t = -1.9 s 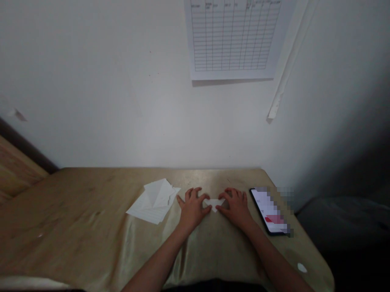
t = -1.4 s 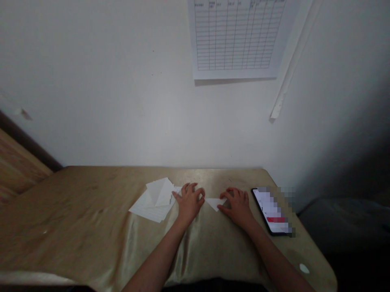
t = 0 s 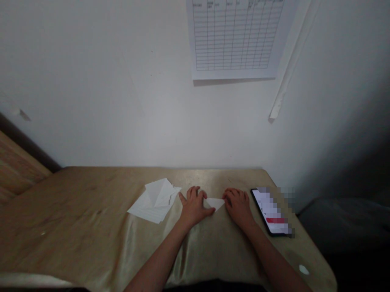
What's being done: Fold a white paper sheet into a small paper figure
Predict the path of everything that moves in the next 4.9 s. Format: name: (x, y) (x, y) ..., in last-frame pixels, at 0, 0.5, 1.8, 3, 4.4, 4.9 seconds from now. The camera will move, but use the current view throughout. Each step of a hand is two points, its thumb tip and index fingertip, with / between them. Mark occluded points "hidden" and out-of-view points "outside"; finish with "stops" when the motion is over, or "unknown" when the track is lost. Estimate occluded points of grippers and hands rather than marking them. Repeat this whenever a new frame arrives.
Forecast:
left hand: (213, 210)/(206, 199) (205, 200)/(206, 198) (206, 202)/(206, 198) (210, 206)/(213, 200) (215, 204)/(212, 196) (214, 205)/(214, 191)
right hand: (228, 200)/(224, 199) (224, 204)/(223, 199) (226, 202)/(224, 199) (221, 205)/(219, 203) (228, 206)/(215, 203) (223, 202)/(221, 195)

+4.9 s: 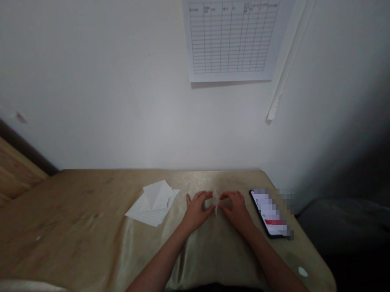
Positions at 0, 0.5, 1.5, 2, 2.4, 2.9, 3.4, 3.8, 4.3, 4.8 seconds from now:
left hand: (213, 207)/(213, 193) (207, 211)/(214, 202) (210, 212)/(214, 201) (210, 213)/(208, 210) (209, 213)/(210, 203) (210, 212)/(212, 203) (210, 211)/(215, 200) (211, 210)/(213, 200) (211, 211)/(214, 199) (209, 212)/(206, 210)
right hand: (222, 204)/(220, 197) (223, 207)/(215, 205) (221, 209)/(215, 204) (220, 209)/(215, 203) (221, 209)/(215, 203) (221, 208)/(215, 202) (221, 206)/(217, 203) (221, 206)/(220, 204) (220, 207)/(217, 202) (220, 207)/(217, 202)

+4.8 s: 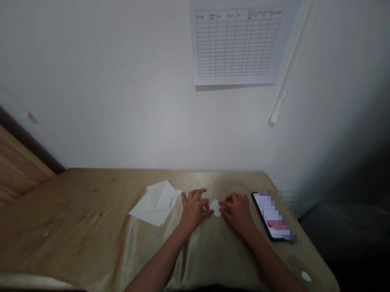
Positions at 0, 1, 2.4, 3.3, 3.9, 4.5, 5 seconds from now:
right hand: (222, 208)/(219, 204) (223, 209)/(226, 209) (224, 206)/(222, 208) (221, 203)/(219, 206) (221, 203)/(219, 206) (224, 206)/(221, 208) (223, 203)/(222, 201)

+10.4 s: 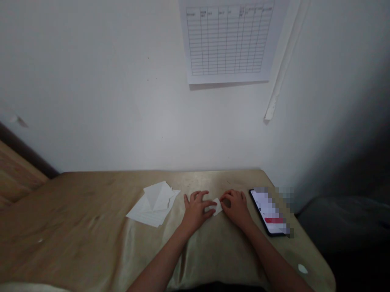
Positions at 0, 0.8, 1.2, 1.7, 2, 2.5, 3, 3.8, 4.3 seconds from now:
right hand: (223, 202)/(221, 202) (218, 210)/(220, 201) (221, 206)/(218, 205) (221, 203)/(219, 205) stops

